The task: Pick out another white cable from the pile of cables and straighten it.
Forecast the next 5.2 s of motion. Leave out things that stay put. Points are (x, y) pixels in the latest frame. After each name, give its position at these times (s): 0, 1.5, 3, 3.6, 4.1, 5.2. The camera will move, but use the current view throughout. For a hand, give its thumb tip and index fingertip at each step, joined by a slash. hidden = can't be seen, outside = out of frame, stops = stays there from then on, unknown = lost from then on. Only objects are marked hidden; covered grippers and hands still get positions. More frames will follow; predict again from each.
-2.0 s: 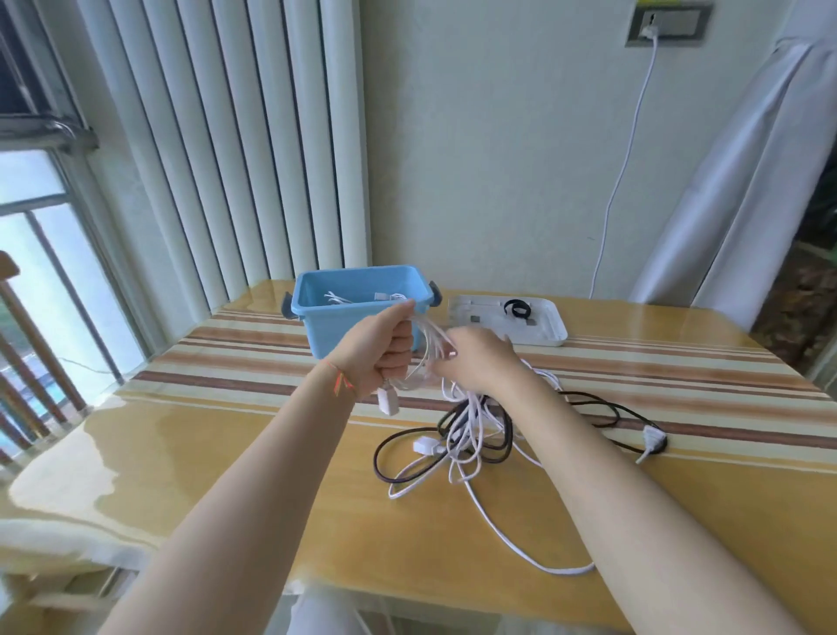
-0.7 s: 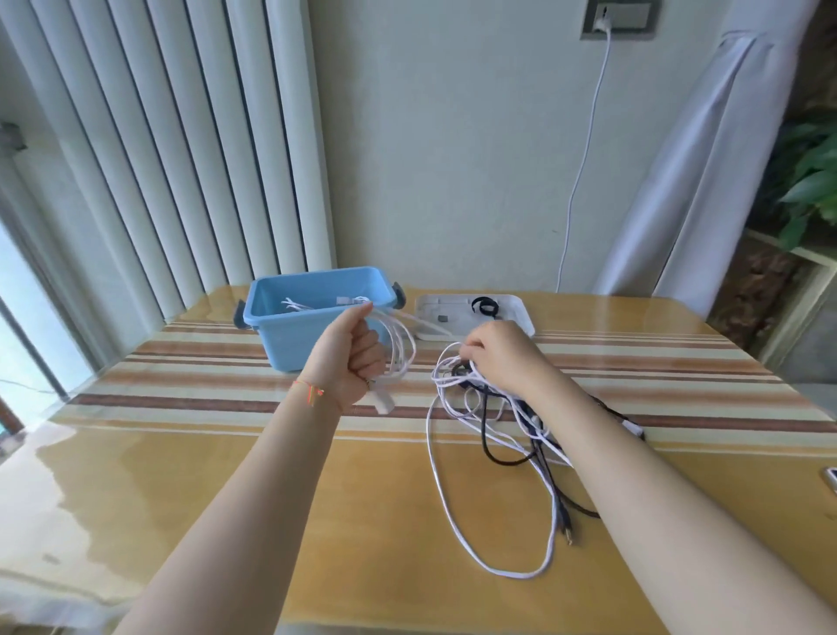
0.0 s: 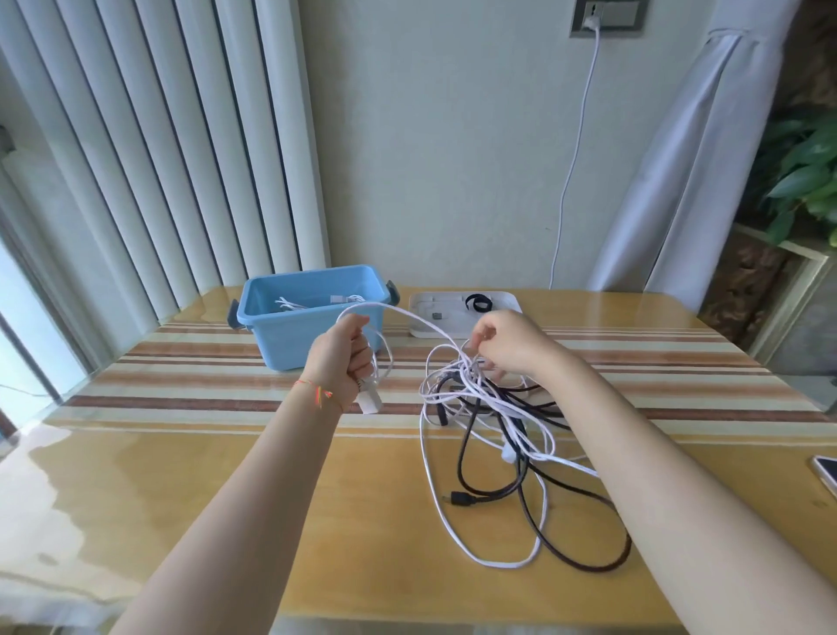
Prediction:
white cable: (386, 343) (443, 330) (413, 340) (394, 337) (401, 323) (360, 296)
tangle of black and white cables: (500, 432) (490, 433) (488, 419) (478, 415) stops
left hand: (367, 325)/(344, 338) (449, 339)/(434, 353) (408, 305)/(388, 323) (390, 318)/(396, 329) (389, 299)/(392, 320) (343, 288)/(334, 298)
right hand: (484, 344)/(471, 352) (460, 364)/(471, 352) (524, 293)/(527, 314) (449, 278)/(459, 281) (476, 330)/(492, 343) (465, 316)/(475, 330)

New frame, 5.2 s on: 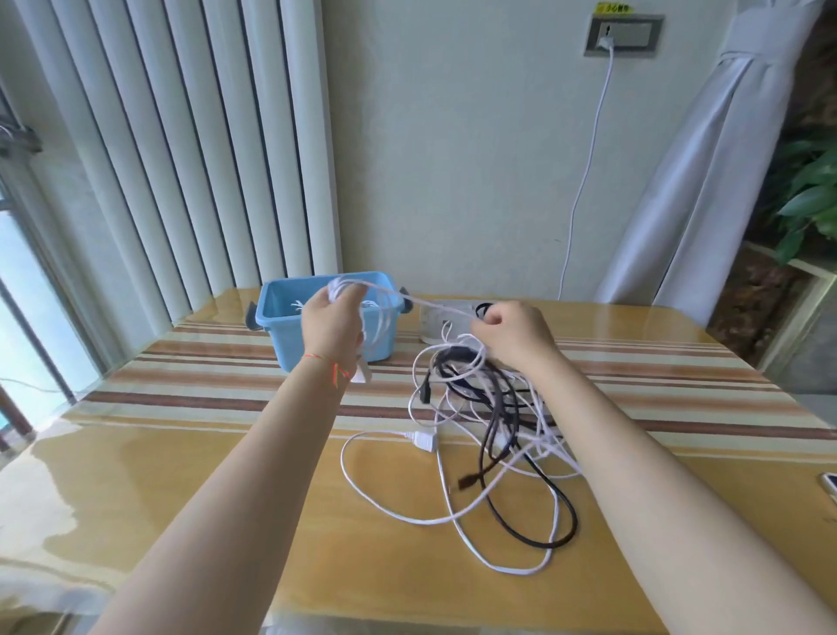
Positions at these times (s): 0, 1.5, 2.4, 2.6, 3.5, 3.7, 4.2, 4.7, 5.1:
white cable: (379, 301) (434, 315) (391, 319) (367, 323) (399, 378) (390, 385) (380, 394) (430, 371) (446, 343)
tangle of black and white cables: (490, 419) (476, 404) (439, 433) (439, 433) (454, 447) (443, 454) (458, 441) (481, 437) (475, 427)
left hand: (364, 293)/(355, 302) (426, 309)/(425, 320) (379, 268)/(349, 289) (350, 277)/(323, 298) (404, 371)/(400, 380) (391, 374)/(391, 387) (369, 408)/(376, 414) (453, 399)/(417, 402) (457, 354)/(429, 369)
right hand: (480, 324)/(490, 338) (470, 327)/(463, 338) (386, 338)/(402, 333) (371, 383)/(388, 384) (414, 407)/(448, 401) (391, 421)/(418, 431) (367, 472)/(382, 459) (480, 371)/(483, 387) (464, 373)/(488, 387)

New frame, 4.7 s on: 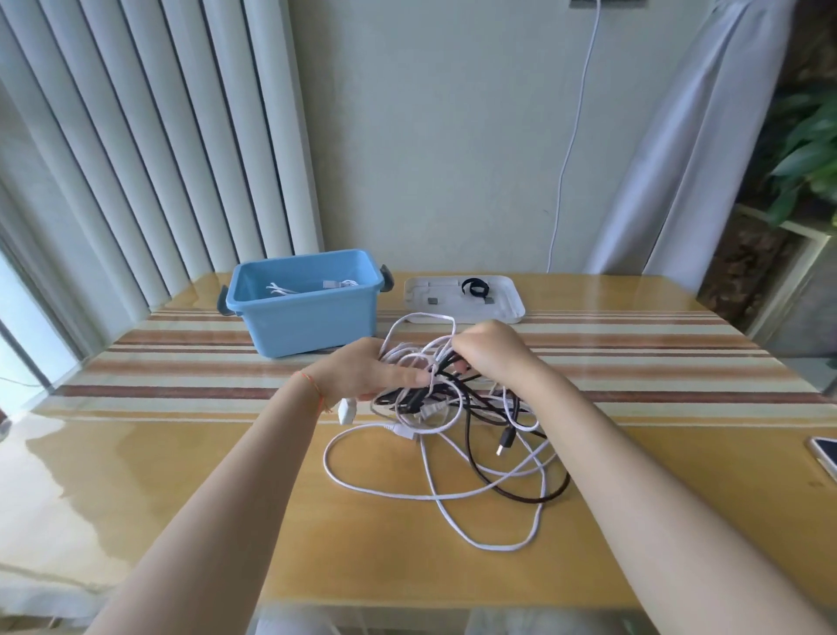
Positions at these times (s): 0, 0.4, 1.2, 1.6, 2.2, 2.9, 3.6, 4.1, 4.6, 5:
white cable: (408, 351) (424, 321) (421, 322) (412, 341) (389, 337) (389, 340) (366, 367) (353, 351) (406, 327) (433, 308)
tangle of black and white cables: (464, 416) (460, 406) (476, 387) (487, 401) (494, 395) (467, 394) (480, 422) (493, 383) (494, 378) (505, 369)
left hand: (432, 379)/(396, 384) (437, 332)/(407, 349) (401, 331)/(392, 345) (431, 314)/(410, 334) (356, 304)/(350, 327) (389, 308)/(358, 322) (360, 341)/(357, 360) (334, 333)/(335, 346) (402, 288)/(415, 299) (434, 289)/(443, 292)
right hand: (461, 349)/(464, 365) (444, 351)/(468, 366) (474, 283)/(479, 298) (472, 291)/(477, 314) (487, 336)/(534, 341) (440, 325)/(434, 305) (465, 368)/(478, 372) (537, 307)/(532, 305) (486, 286)/(472, 249) (474, 237)/(446, 215)

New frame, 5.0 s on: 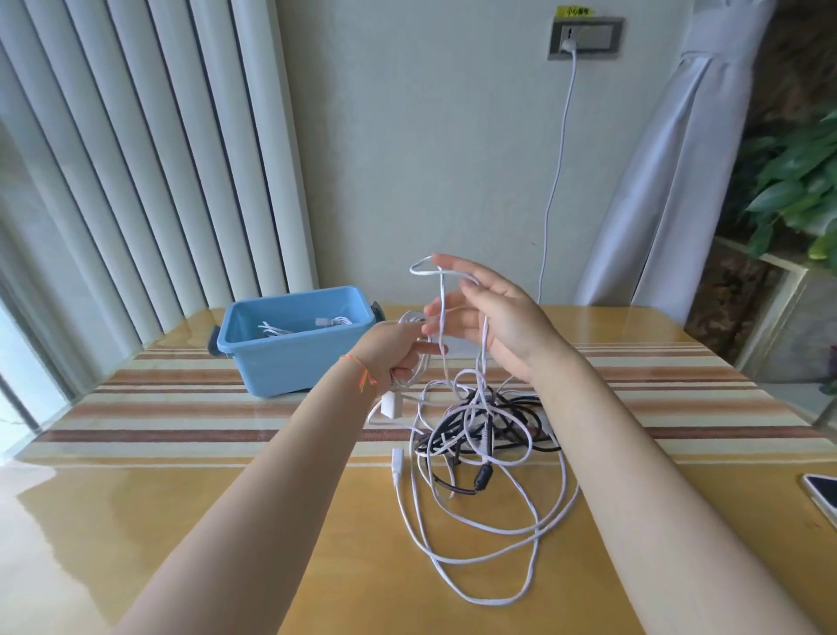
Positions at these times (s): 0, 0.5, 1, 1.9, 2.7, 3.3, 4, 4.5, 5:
white cable: (421, 351) (438, 360) (383, 343) (395, 370) (425, 380) (411, 385) (359, 354) (416, 348) (435, 349)
tangle of black and white cables: (481, 435) (492, 472) (464, 479) (464, 479) (464, 479) (464, 479) (493, 436) (456, 435) (480, 427)
left hand: (423, 330)/(431, 334) (453, 339)/(460, 368) (373, 310)/(385, 326) (386, 330)/(366, 366) (405, 343)/(423, 368) (425, 309)/(403, 355) (313, 332)/(310, 364) (451, 377)/(424, 378) (435, 351)/(411, 372)
right hand: (459, 283)/(432, 263) (480, 298)/(465, 314) (521, 318)/(533, 319) (413, 334)/(451, 368) (420, 343)/(428, 365) (399, 326)/(406, 330) (473, 323)/(486, 330) (419, 320)/(426, 341) (482, 303)/(478, 313)

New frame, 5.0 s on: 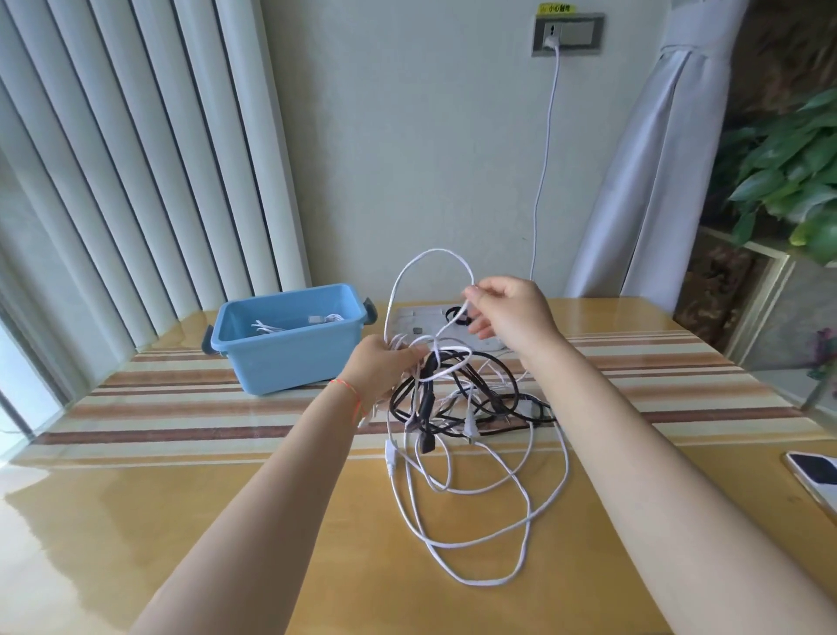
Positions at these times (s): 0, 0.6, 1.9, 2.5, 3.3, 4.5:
white cable: (425, 340) (412, 317) (417, 335) (365, 366) (324, 382) (292, 367)
tangle of black and white cables: (464, 406) (472, 396) (454, 404) (428, 439) (473, 349) (470, 444)
left hand: (426, 342)/(402, 364) (440, 318)/(443, 338) (418, 332)/(411, 348) (356, 334)/(353, 360) (295, 370)/(310, 398) (253, 358)/(234, 388)
right hand: (470, 294)/(467, 304) (467, 331)/(455, 327) (459, 319)/(463, 313) (403, 447)/(419, 430) (567, 299)/(568, 311) (438, 354)/(444, 346)

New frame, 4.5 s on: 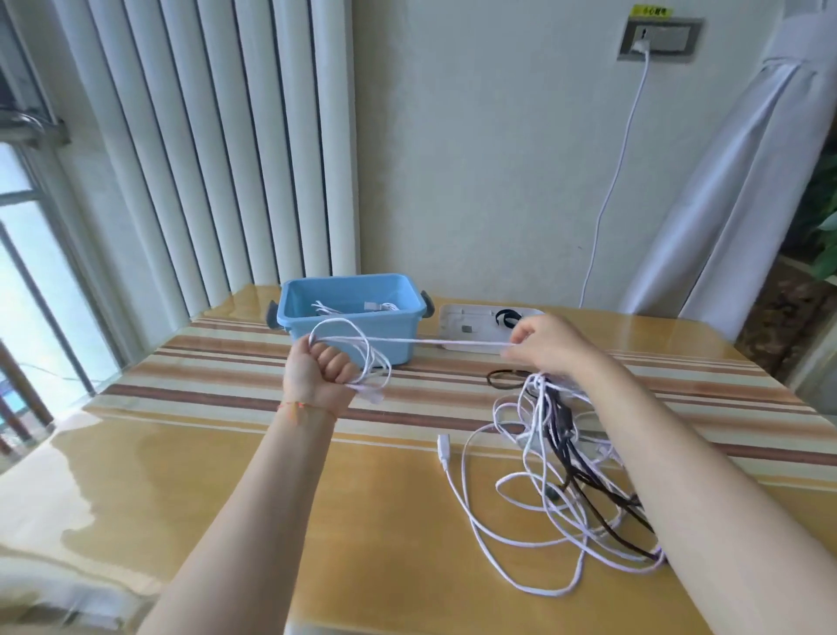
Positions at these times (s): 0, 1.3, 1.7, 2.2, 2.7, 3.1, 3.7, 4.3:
white cable: (360, 351) (438, 424) (458, 414) (449, 419) (459, 384) (485, 307) (454, 307) (447, 339)
tangle of black and white cables: (562, 452) (541, 476) (546, 485) (545, 477) (536, 465) (535, 429) (503, 428) (516, 436)
left hand: (321, 337)/(306, 364) (469, 394)/(441, 398) (477, 380)/(450, 400) (463, 386)/(432, 411) (490, 384)/(465, 397) (508, 312)/(492, 325) (474, 316)/(467, 322) (434, 324)/(420, 341)
right hand: (503, 355)/(509, 348) (514, 376)/(510, 382) (504, 415)/(506, 416) (550, 380)/(534, 382) (492, 368)/(480, 371) (520, 306)/(510, 301) (508, 311)/(506, 324) (526, 330)/(532, 335)

